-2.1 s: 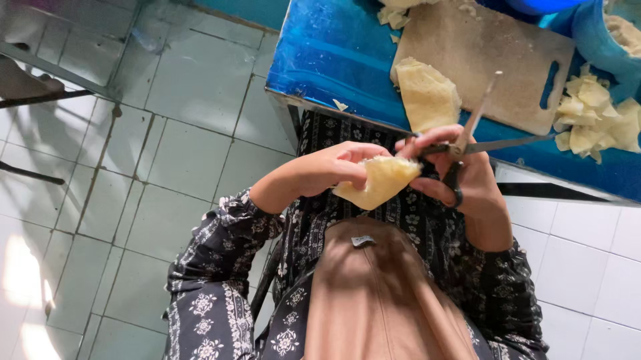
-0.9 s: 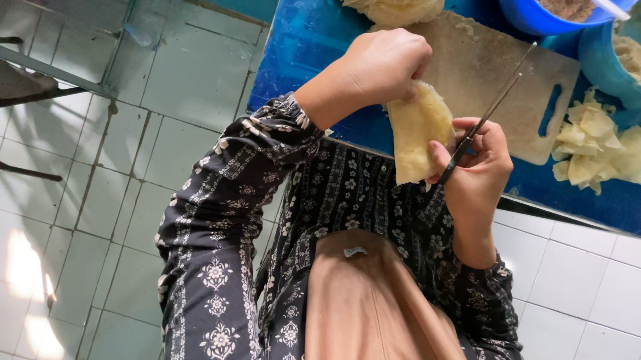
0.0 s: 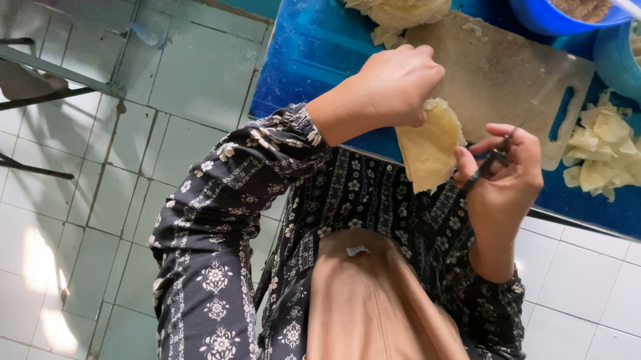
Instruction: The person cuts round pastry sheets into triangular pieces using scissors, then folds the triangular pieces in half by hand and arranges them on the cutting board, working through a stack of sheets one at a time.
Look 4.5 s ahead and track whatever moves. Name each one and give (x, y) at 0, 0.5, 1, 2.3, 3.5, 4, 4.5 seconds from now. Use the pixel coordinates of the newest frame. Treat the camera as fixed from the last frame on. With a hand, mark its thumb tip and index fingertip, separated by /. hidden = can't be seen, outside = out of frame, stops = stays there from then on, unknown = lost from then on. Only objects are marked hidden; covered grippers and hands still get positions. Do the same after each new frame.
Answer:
black-handled scissors: (498, 152) (385, 223) (361, 212) (344, 199) (338, 93) (334, 85) (389, 96)
folded pastry sheet: (431, 145) (362, 135) (337, 174) (314, 179) (301, 77) (297, 77) (283, 68)
left hand: (415, 111)/(423, 87) (332, 129)/(337, 112) (322, 185)/(330, 169) (317, 165)/(324, 158) (323, 43)/(335, 51) (324, 47)/(328, 58) (306, 33)/(321, 35)
right hand: (461, 149)/(492, 128) (376, 268)/(367, 238) (347, 246)/(346, 223) (331, 230)/(341, 226) (320, 117)/(335, 135) (314, 104)/(327, 125) (366, 132)/(365, 127)

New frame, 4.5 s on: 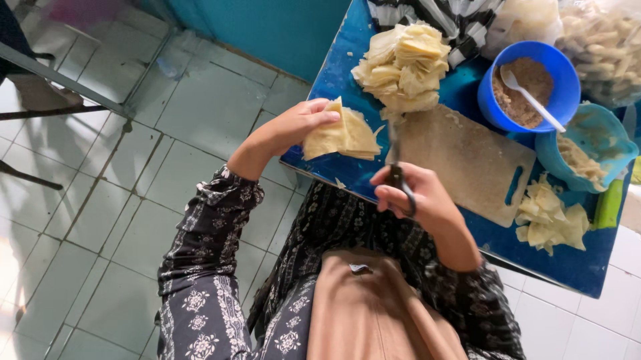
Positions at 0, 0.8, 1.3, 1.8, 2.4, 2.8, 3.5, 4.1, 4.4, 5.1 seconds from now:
black-handled scissors: (396, 165) (625, 266) outside outside (619, 98) outside outside outside outside (622, 81)
folded pastry sheet: (324, 137) (388, 106) (399, 111) (366, 94) (382, 93) (393, 93) stops
left hand: (341, 114)/(349, 115) (390, 121)/(390, 85) (413, 124)/(406, 85) (405, 113)/(408, 81) (453, 50)/(462, 20) (469, 30)/(468, 7) outside outside (504, 36)/(515, 16) outside
right hand: (379, 188)/(376, 183) (588, 269)/(621, 283) (618, 244)/outside outside (634, 110)/(635, 83) outside (615, 88)/outside outside (610, 76)/(633, 62) (521, 115)/(528, 100)

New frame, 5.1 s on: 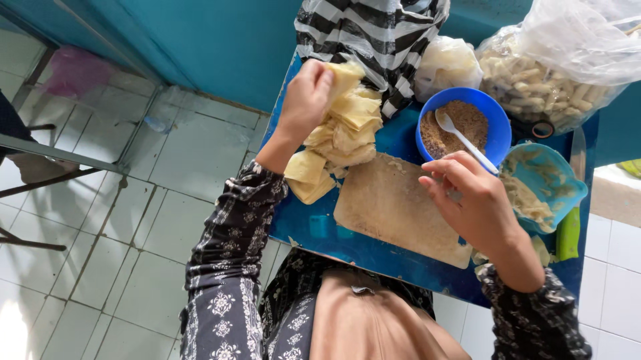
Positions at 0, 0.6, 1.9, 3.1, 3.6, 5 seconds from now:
small stack of pastry wedges: (343, 78) (403, 196) (364, 183) (358, 180) stops
thin triangular pastry piece: hidden hidden hidden (372, 178) (417, 199) (417, 199)
thin triangular pastry piece: hidden hidden hidden hidden (380, 202) (406, 240)
left hand: (331, 69)/(330, 73) (386, 201)/(391, 189) (347, 186)/(347, 168) (369, 193)/(372, 179) (377, 199)/(378, 192) (397, 227)/(400, 224)
right hand: (423, 182)/(426, 168) (416, 199)/(415, 187) (423, 198)/(429, 200) (380, 189)/(376, 188) (386, 212)/(389, 206) (437, 239)/(431, 223)

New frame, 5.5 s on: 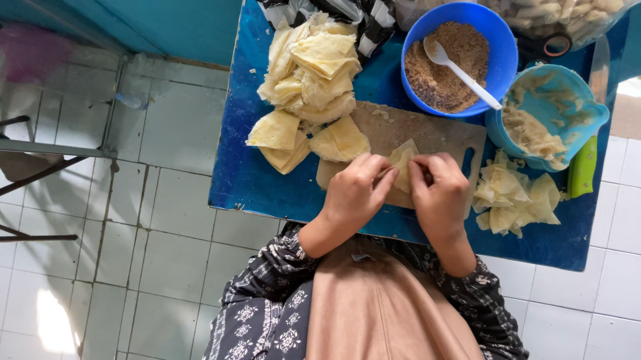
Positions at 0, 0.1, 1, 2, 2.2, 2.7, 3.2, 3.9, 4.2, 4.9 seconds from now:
thin triangular pastry piece: (402, 172) (397, 167) (404, 174) (402, 165) (400, 164) (396, 159) (407, 166) (400, 178) stops
left hand: (397, 171)/(389, 165) (386, 175)/(378, 159) (397, 169)/(397, 164) (390, 169)/(394, 158) (384, 172)/(392, 161) (390, 185)/(390, 178) (399, 180)/(394, 176) (389, 157)/(384, 156) (390, 159)/(385, 157) (385, 172)/(387, 161)
right hand: (411, 165)/(414, 161) (410, 163)/(416, 156) (413, 172)/(422, 165) (456, 180)/(443, 155) (424, 170)/(398, 138) (418, 163)/(406, 141) (444, 164)/(438, 143) (422, 181)/(438, 160) (471, 158)/(497, 140) (512, 170)/(519, 150)

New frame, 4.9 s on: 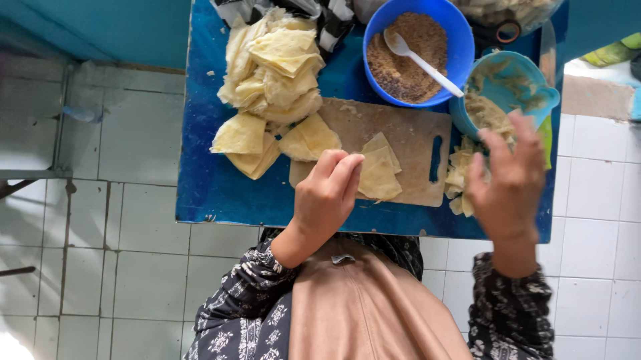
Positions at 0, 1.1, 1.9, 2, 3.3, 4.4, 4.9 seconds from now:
white plastic spoon: (422, 63) (422, 63) (422, 63) (422, 63) (422, 63) (432, 57) (414, 47)
thin triangular pastry piece: (379, 176) (373, 170) (377, 177) (378, 177) (379, 183) (429, 185) (428, 185)
left hand: (358, 168)/(358, 157) (358, 185)/(366, 168) (358, 188)/(363, 173) (358, 188)/(363, 173) (363, 167)/(366, 156) (404, 184)/(406, 175) (405, 181)/(408, 172)
right hand: (479, 155)/(483, 135) (412, 165)/(390, 145) (398, 161)/(374, 132) (397, 160)/(376, 129) (399, 203)/(388, 185) (467, 71)/(472, 69) (444, 37)/(431, 44)

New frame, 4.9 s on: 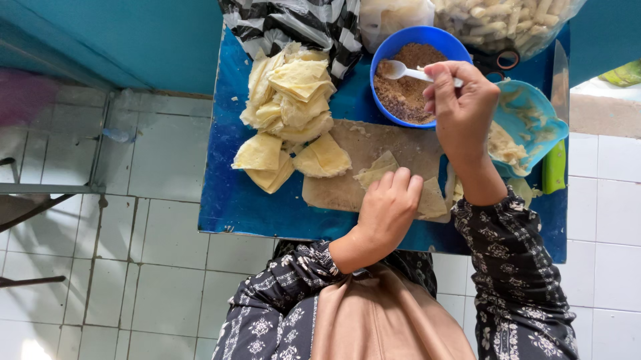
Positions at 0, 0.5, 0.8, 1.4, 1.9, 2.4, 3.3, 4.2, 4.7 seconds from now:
white plastic spoon: (417, 74) (467, 111) (467, 207) (449, 227) (441, 90) (436, 99) stops
thin triangular pastry piece: (431, 199) (439, 203) (432, 201) (439, 200) (445, 201) (438, 196) (438, 191) (434, 198) (428, 199)
left hand: (409, 196)/(412, 187) (420, 196)/(426, 188) (409, 202)/(403, 193) (415, 193)/(418, 189) (427, 199)/(437, 182) (419, 200)/(435, 178) (421, 205)/(426, 197) (417, 206)/(419, 200) (421, 203)/(416, 198)
right hand: (439, 66)/(429, 72) (525, 120)/(502, 122) (524, 221)/(503, 215) (464, 261)/(467, 252) (474, 105)/(490, 73) (444, 204)/(453, 206) (438, 212)/(440, 198) (432, 207)/(440, 207) (428, 209)/(431, 203)

